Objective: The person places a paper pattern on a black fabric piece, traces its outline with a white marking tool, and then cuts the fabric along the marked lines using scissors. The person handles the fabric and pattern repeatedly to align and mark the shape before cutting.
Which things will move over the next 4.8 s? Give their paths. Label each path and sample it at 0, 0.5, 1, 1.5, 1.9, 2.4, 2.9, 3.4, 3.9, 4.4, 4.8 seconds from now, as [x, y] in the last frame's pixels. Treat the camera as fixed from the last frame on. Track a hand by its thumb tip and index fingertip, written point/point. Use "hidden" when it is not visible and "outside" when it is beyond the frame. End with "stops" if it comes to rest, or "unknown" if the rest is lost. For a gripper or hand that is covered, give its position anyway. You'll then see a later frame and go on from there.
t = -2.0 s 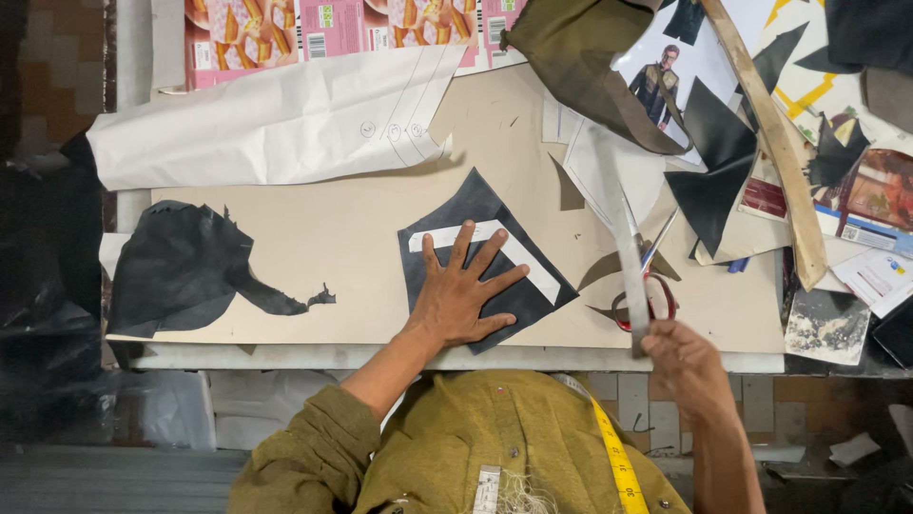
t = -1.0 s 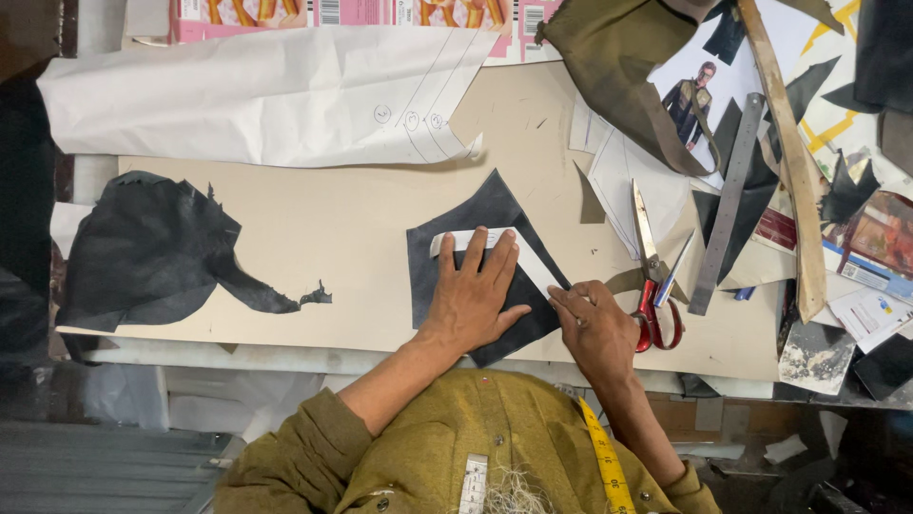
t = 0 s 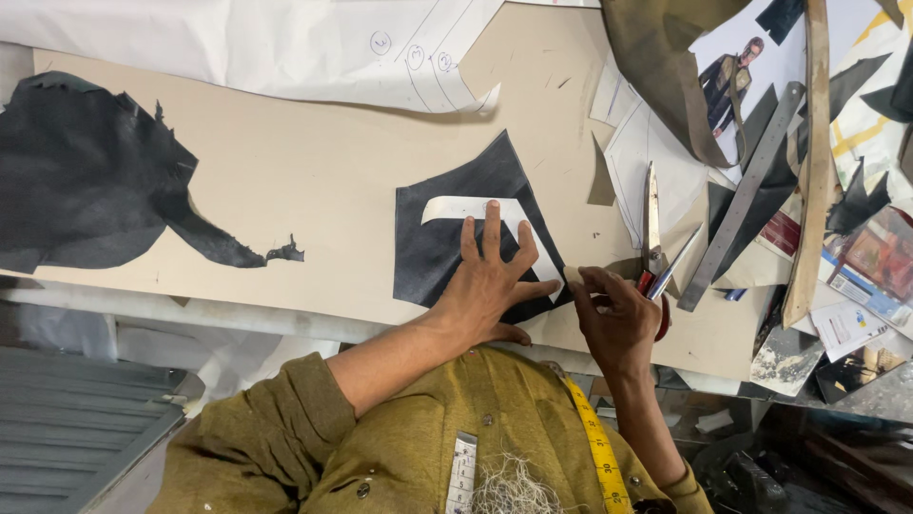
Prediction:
angled white paper pattern strip: [511, 210] [515, 211] [514, 210] [516, 211] [516, 211] [518, 211] [519, 209] [518, 209] [519, 212] [531, 210] [537, 205]
pale tailor's chalk: [573, 274] [579, 275] [569, 272] [581, 289] [574, 277] [566, 265] [547, 231] [528, 197] [579, 232] [582, 245] [589, 241]
left hand: [528, 348]/[562, 282] [530, 348]/[564, 282] [534, 351]/[564, 281] [536, 352]/[566, 281] [536, 351]/[567, 282] [536, 350]/[566, 282] [535, 347]/[560, 279] [534, 350]/[564, 282] [531, 355]/[562, 283] [531, 321]/[563, 267] [519, 290]/[529, 234]
right hand: [574, 285]/[584, 269] [581, 284]/[590, 267] [572, 280]/[578, 264] [585, 295]/[589, 282] [581, 290]/[586, 275] [573, 278]/[577, 264] [553, 241]/[557, 228] [538, 209]/[542, 191] [576, 252]/[547, 236] [575, 278]/[554, 249] [582, 273]/[554, 244]

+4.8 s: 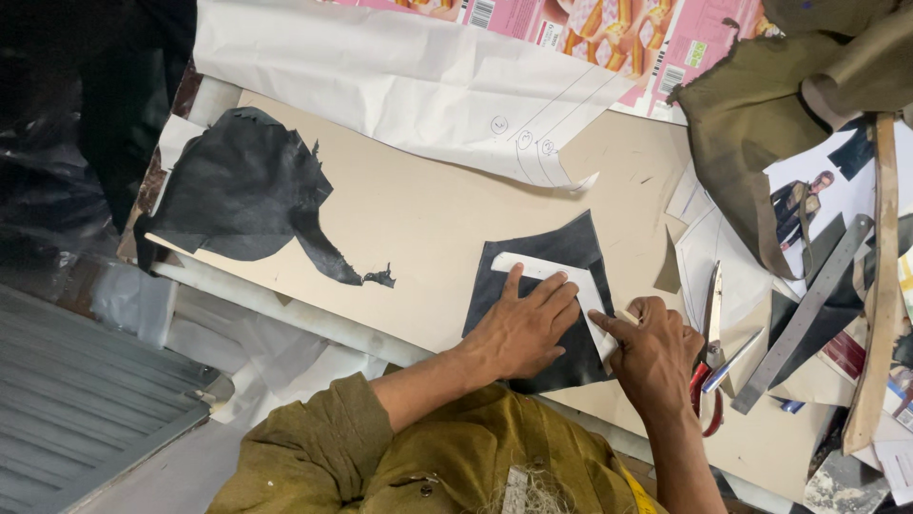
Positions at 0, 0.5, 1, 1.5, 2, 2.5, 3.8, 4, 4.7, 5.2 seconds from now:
angled white paper pattern strip: [582, 278] [582, 277] [578, 274] [575, 274] [566, 272] [532, 260] [508, 251] stops
pale tailor's chalk: [628, 318] [625, 317] [581, 264] [580, 268] [566, 265] [534, 257] [495, 255] [488, 255] [493, 261] [497, 259]
left hand: [557, 354]/[573, 303] [565, 367]/[577, 296] [565, 367]/[573, 293] [566, 371]/[573, 293] [566, 374]/[572, 293] [569, 374]/[572, 291] [574, 368]/[574, 289] [575, 369]/[574, 287] [575, 371]/[580, 287] [579, 370]/[583, 285]
right hand: [618, 348]/[594, 316] [618, 344]/[593, 316] [593, 272]/[592, 261] [590, 279]/[581, 270] [581, 274]/[574, 264] [548, 264]/[541, 253] [510, 254]/[501, 245] [504, 254]/[490, 244] stops

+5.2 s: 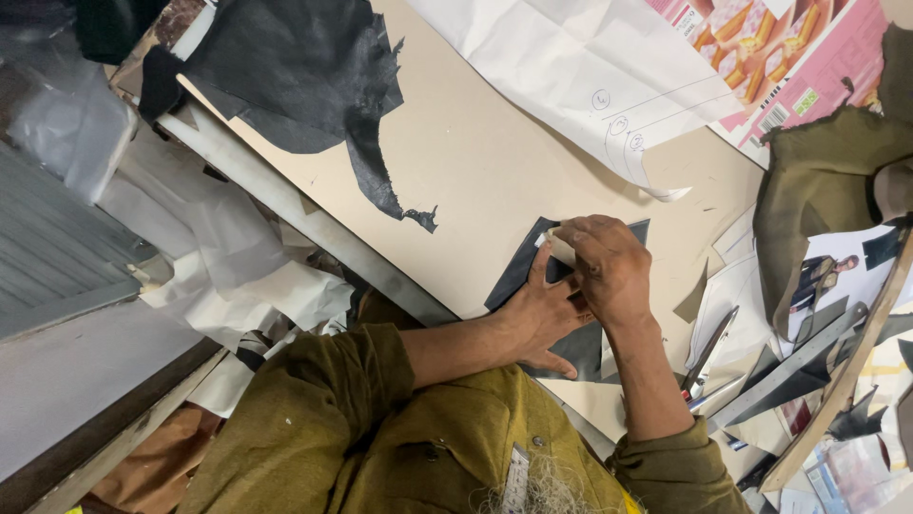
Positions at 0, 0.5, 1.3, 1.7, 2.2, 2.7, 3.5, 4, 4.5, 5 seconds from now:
angled white paper pattern strip: [544, 240] [578, 256] [580, 252] [604, 273] [598, 261] [600, 260] [598, 261] [597, 261] [631, 261] [613, 273]
pale tailor's chalk: [561, 248] [594, 216] [599, 235] [698, 342] hidden hidden [526, 231] [615, 235] [626, 317] [624, 284]
left hand: [569, 374]/[603, 299] [569, 377]/[607, 297] [572, 375]/[609, 297] [569, 378]/[610, 297] [568, 365]/[601, 289] [570, 370]/[604, 293] [562, 366]/[589, 289] [572, 351]/[600, 289] [598, 289]/[608, 282] [613, 265]/[619, 266]
right hand: [574, 249]/[560, 230] [611, 230]/[608, 214] [610, 247]/[612, 225] [667, 299]/[701, 286] [659, 327]/[678, 322] [661, 312]/[677, 306] [530, 231]/[538, 221] [607, 249]/[618, 232] [626, 324]/[637, 317] [623, 293]/[636, 283]

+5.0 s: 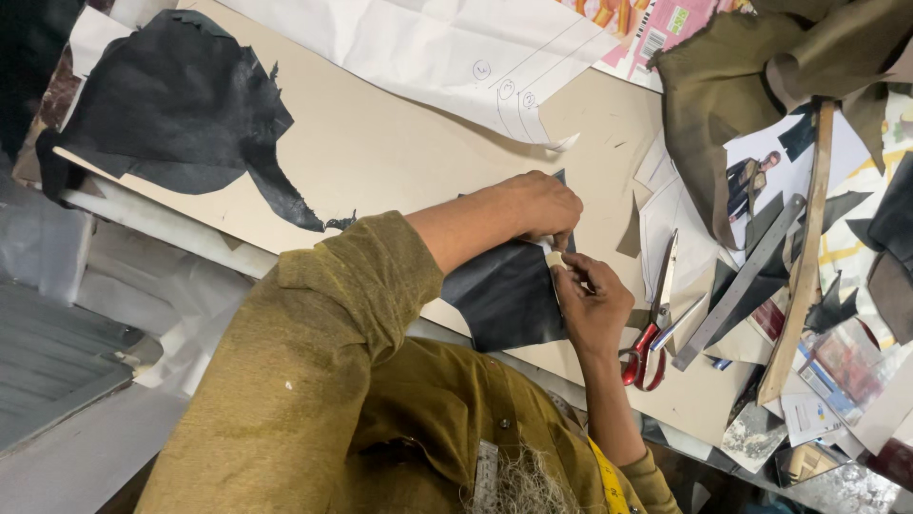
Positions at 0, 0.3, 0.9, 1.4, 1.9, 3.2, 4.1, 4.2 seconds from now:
angled white paper pattern strip: [552, 254] [545, 249] [548, 251] [547, 253] [547, 254] [548, 233] stops
pale tailor's chalk: [558, 263] [546, 255] [552, 275] [560, 302] [565, 326] [590, 327] [559, 353] [587, 350]
left hand: [549, 247]/[556, 245] [550, 248]/[558, 245] [545, 244]/[558, 248] [538, 242]/[557, 251] [531, 239]/[556, 252] [508, 304]/[573, 296] [509, 304]/[577, 305] [510, 304]/[577, 307]
right hand: [559, 271]/[569, 258] [550, 264]/[558, 249] [557, 284]/[566, 273] [564, 311]/[573, 301] [569, 336]/[577, 324] [585, 331]/[598, 320] [568, 344]/[572, 335] [580, 351]/[582, 330]

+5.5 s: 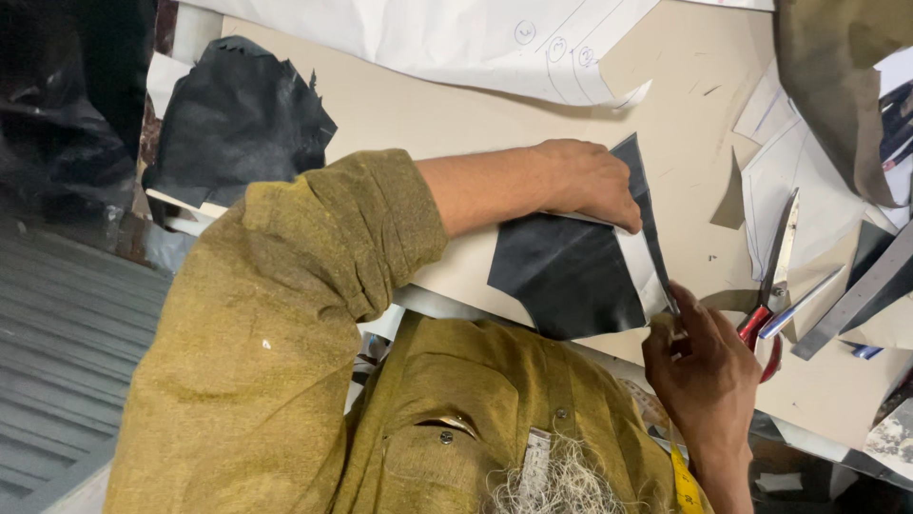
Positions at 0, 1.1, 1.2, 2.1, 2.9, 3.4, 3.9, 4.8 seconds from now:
angled white paper pattern strip: [629, 241] [614, 232] [609, 230] [598, 219] [606, 223] [599, 240] [598, 226] [634, 122]
pale tailor's chalk: [663, 323] [520, 219] [515, 217] [552, 219] [555, 220] [661, 287] hidden hidden
large white paper sleeve pattern: [428, 29] [428, 29] [428, 29] [428, 29] [428, 29] [428, 29] [428, 29] outside
left hand: [618, 232]/[609, 224] [605, 237]/[604, 227] [604, 236]/[604, 224] [595, 226]/[601, 230] [594, 225]/[601, 229] [580, 216]/[594, 228] [541, 196]/[552, 174] [527, 170]/[556, 156]
right hand: [652, 323]/[661, 292] [539, 231]/[526, 220] [535, 230]/[523, 219] [577, 238]/[560, 223] [574, 235]/[560, 224] [653, 285]/[654, 267] [592, 268]/[625, 249] [659, 78]/[661, 73]

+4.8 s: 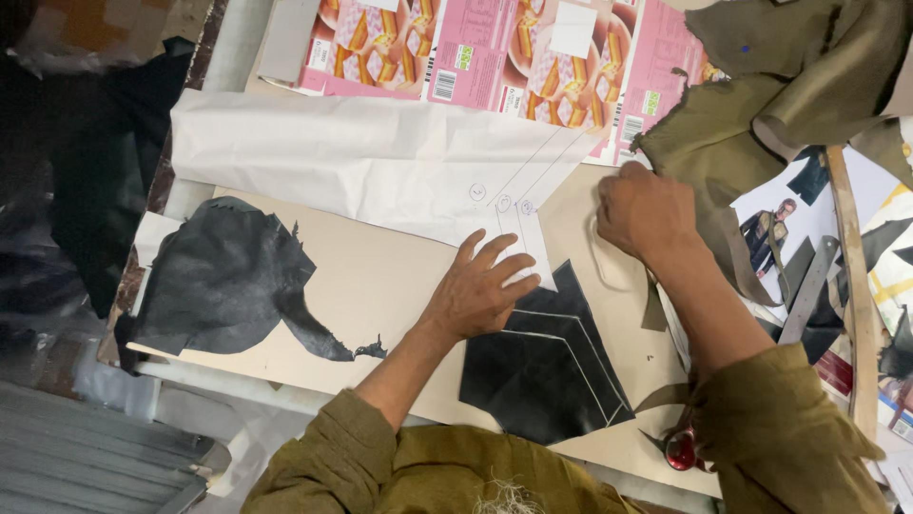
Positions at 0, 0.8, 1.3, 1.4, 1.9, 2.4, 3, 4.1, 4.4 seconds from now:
angled white paper pattern strip: [596, 243] [560, 213] [547, 209] [548, 209] [550, 205] [551, 204] [541, 217] stops
left hand: [511, 292]/[533, 280] [505, 310]/[531, 301] [506, 308]/[533, 295] [505, 307]/[533, 294] [508, 304]/[554, 288] [510, 294]/[557, 282] [507, 282]/[546, 291] [495, 289]/[540, 299] [489, 291]/[541, 301]
right hand: [610, 208]/[611, 203] [586, 292]/[578, 277] [574, 306]/[568, 295] [578, 304]/[569, 295] [591, 307]/[575, 295] [596, 505]/[572, 485] outside [558, 371]/[560, 358] [566, 310]/[563, 294]

